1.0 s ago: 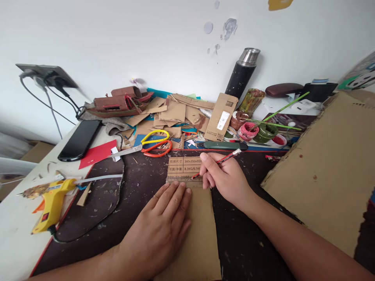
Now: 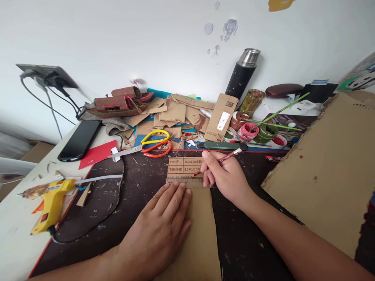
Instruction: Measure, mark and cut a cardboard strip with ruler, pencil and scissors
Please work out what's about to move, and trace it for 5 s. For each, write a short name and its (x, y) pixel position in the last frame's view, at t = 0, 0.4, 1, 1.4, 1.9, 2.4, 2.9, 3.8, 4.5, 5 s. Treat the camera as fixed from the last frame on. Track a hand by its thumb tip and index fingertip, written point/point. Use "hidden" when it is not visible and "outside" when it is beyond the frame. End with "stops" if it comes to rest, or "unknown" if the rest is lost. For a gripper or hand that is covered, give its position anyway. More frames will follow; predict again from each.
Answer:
red pencil: (217, 162) (218, 163) (218, 162) (218, 162) (217, 162) (218, 162) (218, 162) (218, 162) (225, 156) (225, 157)
right hand: (202, 149)/(203, 171) (202, 148)/(203, 171) (202, 149)/(204, 170) (203, 149)/(204, 170) (203, 148)/(204, 170) (203, 148)/(204, 170) (203, 148)/(204, 170) (203, 148)/(204, 170) (211, 141)/(211, 168) (211, 141)/(212, 167)

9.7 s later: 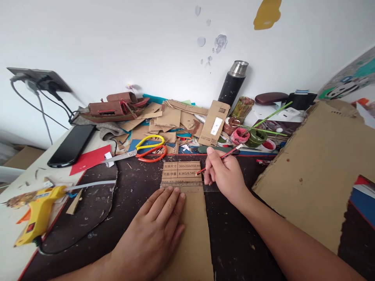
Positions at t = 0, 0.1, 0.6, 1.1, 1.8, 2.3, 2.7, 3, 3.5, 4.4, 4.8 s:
clear plastic ruler: (187, 187) (188, 187) (191, 195) (193, 199) (193, 201) (188, 206) stops
left hand: (185, 219)/(187, 197) (185, 220)/(187, 197) (180, 226)/(189, 208) (178, 227)/(190, 212) (180, 229)/(191, 216) (167, 215)/(171, 221) (153, 193)/(140, 219) (146, 176)/(133, 199) (151, 171)/(143, 181) (158, 182)/(152, 189) (164, 185)/(156, 186)

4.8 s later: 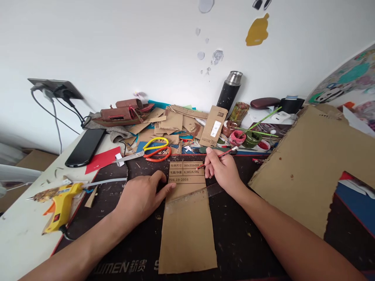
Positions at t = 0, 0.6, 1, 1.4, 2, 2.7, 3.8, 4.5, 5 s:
printed brown cardboard strip: (188, 211) (191, 211) (167, 183) (133, 159) (150, 204) (162, 169) (154, 150) (168, 166) (173, 171)
red pencil: (217, 158) (222, 158) (224, 157) (207, 166) (199, 168) (216, 185) (202, 157) (197, 164) (195, 166)
left hand: (169, 182)/(161, 184) (179, 183)/(170, 188) (155, 156)/(147, 162) (114, 134)/(105, 139) (158, 164)/(153, 167) (138, 200)/(143, 199) (146, 152)/(152, 154) (155, 160)/(162, 158) (160, 164)/(166, 162)
right hand: (206, 147)/(206, 164) (210, 146)/(205, 163) (206, 148)/(199, 154) (195, 162)/(189, 160) (196, 165)/(185, 161) (199, 153)/(197, 166) (184, 175)/(185, 182) (194, 159)/(193, 175) (195, 158)/(195, 174)

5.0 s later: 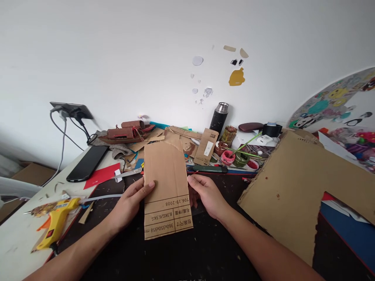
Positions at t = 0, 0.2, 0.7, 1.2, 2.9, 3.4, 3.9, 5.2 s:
printed brown cardboard strip: (167, 187) (165, 189) (150, 177) (105, 153) (131, 164) (139, 164) (155, 182) (129, 165)
scissors with yellow and orange handles: (135, 172) (135, 172) (135, 172) (135, 172) hidden (156, 201) (164, 232) (168, 193)
left hand: (155, 180)/(161, 179) (156, 181)/(162, 183) (142, 171)/(143, 172) (95, 152)/(95, 158) (116, 158)/(129, 159) (126, 160)/(136, 160) (142, 172)/(147, 171) (120, 157)/(122, 161)
right hand: (187, 176)/(187, 191) (185, 177)/(186, 192) (188, 174)/(184, 186) (172, 197)/(176, 210) unknown

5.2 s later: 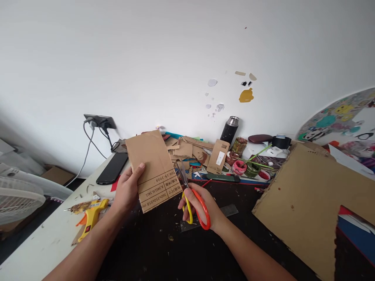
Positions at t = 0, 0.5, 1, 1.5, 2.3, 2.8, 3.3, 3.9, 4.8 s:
printed brown cardboard strip: (153, 170) (161, 177) (160, 179) (160, 180) (161, 179) (159, 178) (162, 181) stops
scissors with yellow and orange handles: (190, 197) (191, 201) (191, 203) (191, 201) (192, 201) (191, 200) (193, 202) stops
left hand: (148, 163)/(146, 166) (155, 168)/(155, 171) (157, 170)/(156, 173) (157, 171)/(156, 174) (159, 171)/(157, 174) (156, 170)/(153, 173) (159, 172)/(157, 175) stops
right hand: (183, 188)/(181, 195) (178, 192)/(176, 198) (177, 192)/(181, 201) (179, 191)/(180, 201) (178, 191)/(183, 202) (183, 190)/(176, 197) (179, 194)/(184, 203) (180, 192)/(189, 205) (181, 190)/(193, 206)

